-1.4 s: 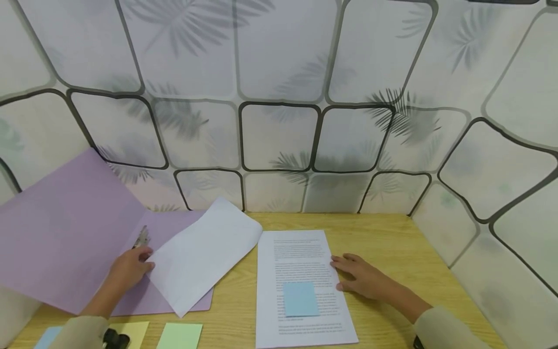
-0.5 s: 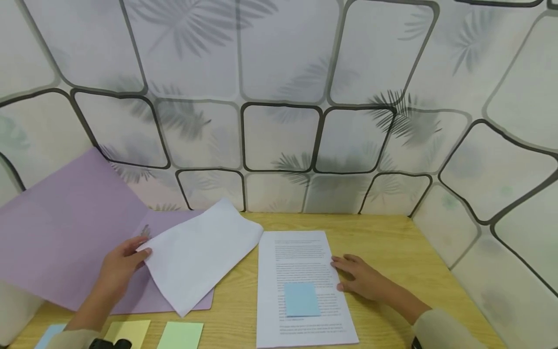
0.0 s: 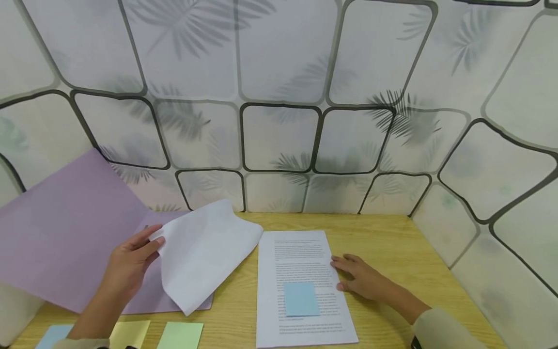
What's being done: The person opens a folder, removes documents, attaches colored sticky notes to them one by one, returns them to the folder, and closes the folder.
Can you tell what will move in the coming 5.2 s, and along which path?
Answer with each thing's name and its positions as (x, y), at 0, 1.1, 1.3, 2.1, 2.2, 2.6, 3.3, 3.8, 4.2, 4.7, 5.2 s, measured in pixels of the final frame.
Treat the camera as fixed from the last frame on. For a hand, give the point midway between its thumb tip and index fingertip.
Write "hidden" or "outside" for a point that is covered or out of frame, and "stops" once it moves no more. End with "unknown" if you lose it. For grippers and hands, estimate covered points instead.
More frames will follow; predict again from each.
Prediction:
left hand: (165, 231) (261, 243) (281, 251) (340, 305) (343, 310) (322, 291) (257, 254) (263, 246) (266, 251) (262, 248) (255, 246)

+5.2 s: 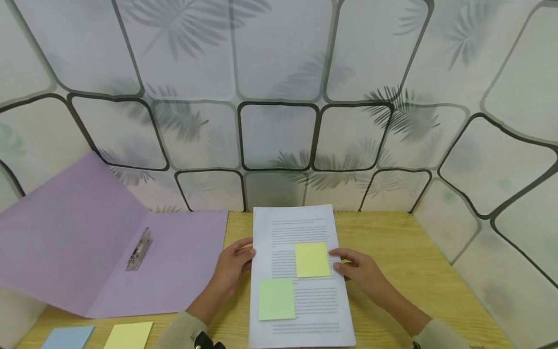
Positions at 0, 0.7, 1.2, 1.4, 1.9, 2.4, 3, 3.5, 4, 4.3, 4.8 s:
stack of printed documents with sticky notes: (299, 273) (304, 269) (308, 268) (309, 269) (309, 272) (307, 271) (308, 270) (313, 269) (316, 270) stops
purple clip folder: (124, 247) (124, 247) (124, 247) (124, 247) (122, 247) (132, 250) (173, 252) (217, 258) (256, 268) (261, 268) (262, 268)
left hand: (255, 245) (194, 245) (71, 270) (43, 282) (56, 279) (74, 281) (127, 281) (180, 288) (220, 302) (225, 306) (225, 307)
right hand: (331, 258) (338, 255) (341, 255) (342, 256) (342, 257) (341, 256) (341, 258) (346, 256) (346, 259) (348, 258) (345, 254)

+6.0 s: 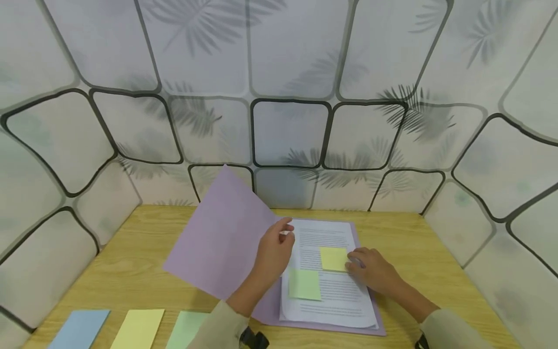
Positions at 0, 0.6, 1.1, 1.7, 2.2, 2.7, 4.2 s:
left hand: (291, 225) (280, 227) (282, 234) (282, 241) (278, 249) (279, 256) (278, 257)

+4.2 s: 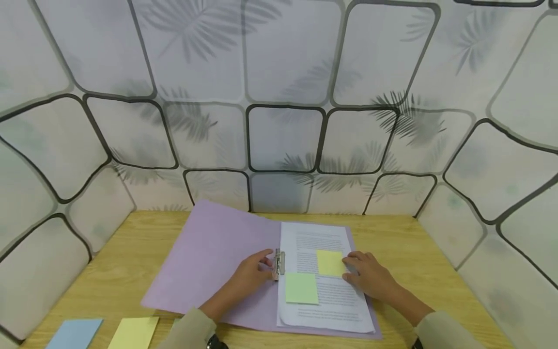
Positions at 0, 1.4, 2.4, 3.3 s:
purple clip folder: (266, 273) (266, 268) (292, 260) hidden
left hand: (274, 261) (177, 274) (286, 278) unknown

